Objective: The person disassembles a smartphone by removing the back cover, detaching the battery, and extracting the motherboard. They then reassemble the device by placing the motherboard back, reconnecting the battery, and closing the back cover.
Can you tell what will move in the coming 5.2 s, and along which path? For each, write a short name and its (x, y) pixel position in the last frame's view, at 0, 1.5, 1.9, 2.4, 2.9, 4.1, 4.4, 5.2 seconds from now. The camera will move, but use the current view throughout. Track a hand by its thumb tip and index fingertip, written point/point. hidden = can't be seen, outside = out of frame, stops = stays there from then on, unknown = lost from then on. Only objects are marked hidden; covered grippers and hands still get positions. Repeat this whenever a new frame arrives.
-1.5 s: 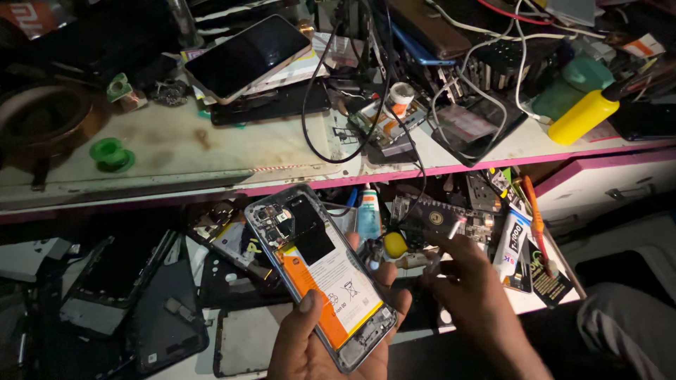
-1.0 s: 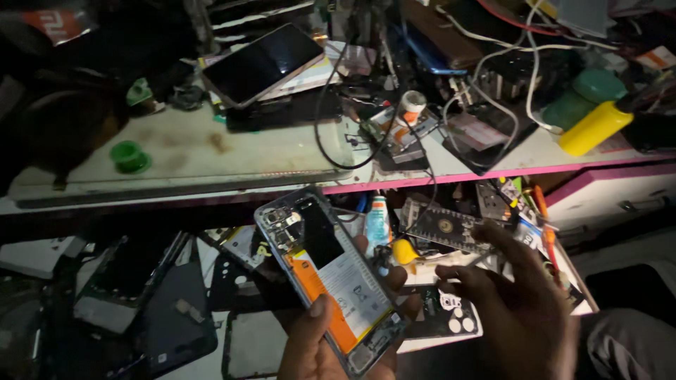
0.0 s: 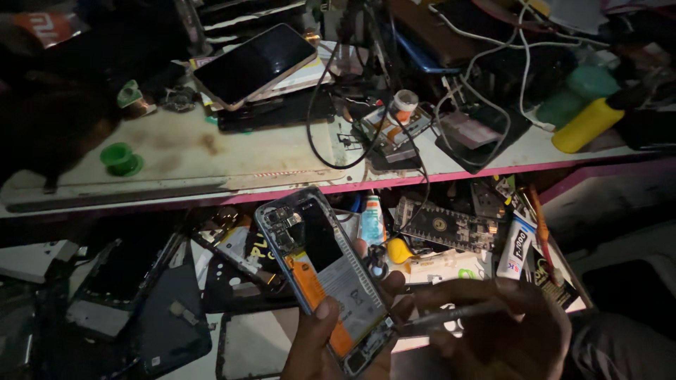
blue smartphone with back cover removed: (328, 281) (327, 283) (328, 281) (327, 282) (323, 282) (347, 275) (341, 276) (323, 282)
silver precision screwdriver: (452, 315) (458, 304) (457, 303) (457, 304) (488, 263) (401, 279) (400, 278) (428, 264)
left hand: (327, 302)/(333, 246) (327, 301)/(332, 246) (327, 298)/(330, 242) (327, 296)/(332, 247) (324, 300)/(324, 244) (371, 316)/(362, 260) (368, 304)/(341, 255) (342, 312)/(336, 249)
right hand: (445, 327)/(497, 273) (457, 322)/(506, 272) (448, 312)/(511, 263) (435, 316)/(509, 262) (475, 276)/(475, 251) (403, 338)/(404, 316) (408, 338)/(407, 316) (425, 296)/(421, 288)

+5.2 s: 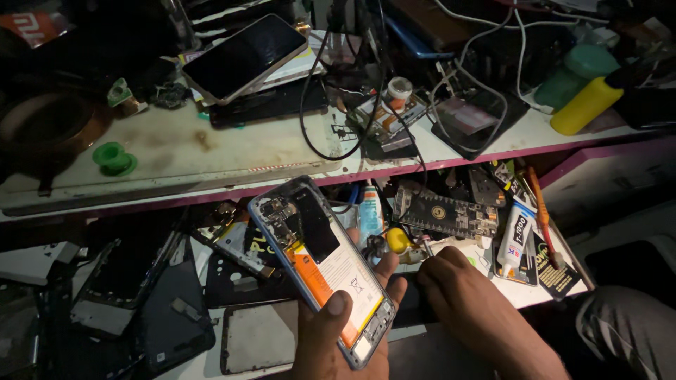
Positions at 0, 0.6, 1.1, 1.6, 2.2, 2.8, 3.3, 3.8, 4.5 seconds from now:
silver precision screwdriver: (428, 250) (482, 283) (471, 291) (453, 271) (449, 292) (452, 282) (445, 285) (448, 278) (452, 235)
left hand: (341, 299)/(335, 239) (354, 291)/(359, 236) (356, 299)/(332, 241) (368, 293)/(330, 241) (349, 291)/(306, 249) (365, 292)/(332, 253) (361, 292)/(319, 255) (365, 292)/(332, 252) (349, 291)/(316, 247)
right hand: (426, 282)/(422, 274) (452, 297)/(547, 241) (439, 294)/(475, 267) (456, 282)/(483, 233) (433, 305)/(455, 280) (444, 299)/(473, 247) (442, 294)/(476, 245) (442, 296)/(481, 236) (424, 283)/(440, 210)

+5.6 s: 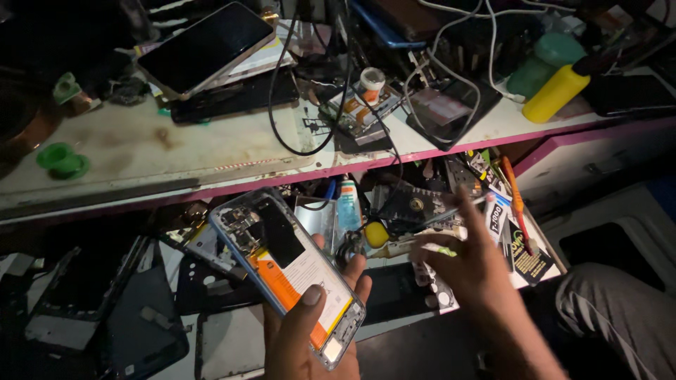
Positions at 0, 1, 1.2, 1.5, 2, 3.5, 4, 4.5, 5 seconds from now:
blue smartphone with back cover removed: (288, 277) (303, 274) (305, 275) (303, 273) (316, 271) (356, 284) (298, 296) stops
silver precision screwdriver: (456, 211) (479, 221) stops
SIM ejector pin: hidden hidden hidden hidden hidden hidden (414, 318) (397, 318) (398, 320)
left hand: (317, 288)/(291, 244) (307, 294)/(309, 236) (310, 295)/(310, 233) (303, 298)/(306, 232) (277, 283)/(317, 231) (347, 268)/(350, 250) (305, 298)/(262, 263) (299, 290)/(256, 258) (298, 286)/(264, 260)
right hand: (427, 255)/(465, 186) (484, 241)/(483, 240) (457, 276)/(475, 282) (468, 291)/(483, 291) (467, 264)/(476, 228) (445, 297)/(425, 252) (427, 317)/(422, 304) (410, 324)/(407, 320) (418, 331)/(418, 323)

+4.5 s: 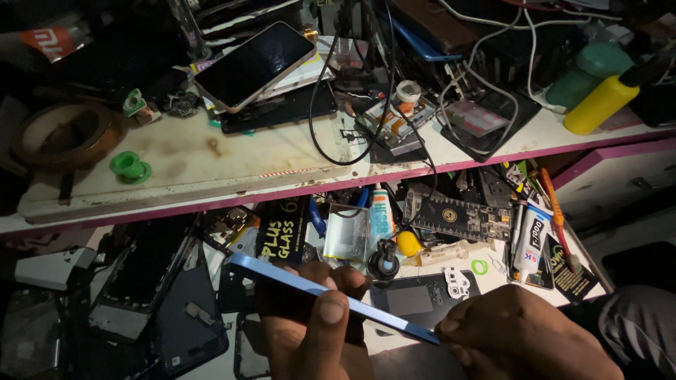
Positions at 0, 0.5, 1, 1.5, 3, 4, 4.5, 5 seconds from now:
blue smartphone with back cover removed: (333, 301) (333, 301) (328, 300) (359, 311) (389, 293) (393, 294) (381, 292) (366, 286)
SIM ejector pin: (437, 334) (438, 335) (434, 328) (447, 376) (509, 265) stops
SIM tray with red SIM card: hidden hidden hidden hidden hidden (464, 313) (456, 309) (436, 302)
left hand: (338, 298)/(297, 265) (337, 295)/(304, 267) (343, 298)/(311, 276) (375, 302)/(340, 268) (396, 299)/(359, 260) (398, 298)/(362, 249) (387, 291)/(356, 255) (366, 283)/(338, 256)
right hand: (450, 341)/(448, 336) (457, 349)/(457, 340) (461, 340)/(454, 331) (464, 372)/outside (450, 313)/(436, 297) (460, 324)/(434, 310) (461, 309)/(443, 302) (435, 292)/(430, 277)

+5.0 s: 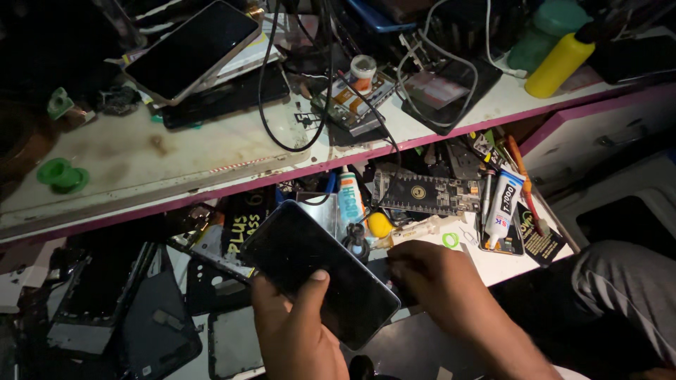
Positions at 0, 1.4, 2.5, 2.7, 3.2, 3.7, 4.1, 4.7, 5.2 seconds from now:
blue smartphone with back cover removed: (321, 274) (310, 285) (294, 287) (294, 288) (286, 289) (286, 284) (307, 282) (315, 294) (337, 288)
thin metal pry blade: (466, 252) (469, 274) (391, 308) (390, 307) (379, 306) (383, 299) (389, 299) (388, 298) (401, 284)
left hand: (320, 272)/(291, 246) (282, 271)/(273, 240) (285, 279)/(268, 266) (285, 275)/(269, 268) (304, 277)/(270, 283) (302, 270)/(265, 267) (339, 275)/(295, 259) (372, 295)/(311, 264) (341, 280)/(317, 249)
right hand: (398, 271)/(393, 256) (471, 288)/(479, 279) (407, 330)/(406, 321) (403, 327)/(402, 317) (387, 316)/(386, 310) (391, 314)/(401, 310) (395, 314)/(402, 300) (389, 315)/(396, 303) (411, 304)/(411, 291)

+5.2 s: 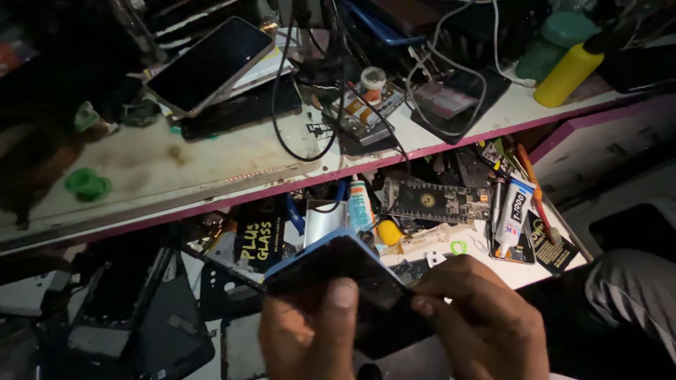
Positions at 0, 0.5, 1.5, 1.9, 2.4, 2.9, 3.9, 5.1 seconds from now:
blue smartphone with back cover removed: (346, 292) (344, 301) (356, 315) (358, 316) (387, 315) (373, 330) (380, 313) (406, 333)
thin metal pry blade: (410, 289) (409, 294) (414, 301) (433, 292) (441, 290) (427, 310) (430, 299) hidden
left hand: (351, 284)/(327, 254) (351, 278)/(330, 269) (393, 300)/(347, 272) (393, 295)/(351, 274) (430, 320)/(384, 282) (415, 313)/(372, 319) (428, 320)/(343, 246) (439, 362)/(388, 247)
right hand: (421, 309)/(420, 296) (420, 305)/(431, 301) (418, 319)/(420, 307) (461, 299)/(458, 294) (461, 305)/(458, 295) (430, 314)/(429, 301) (451, 311)/(442, 299) (454, 326)/(437, 305)

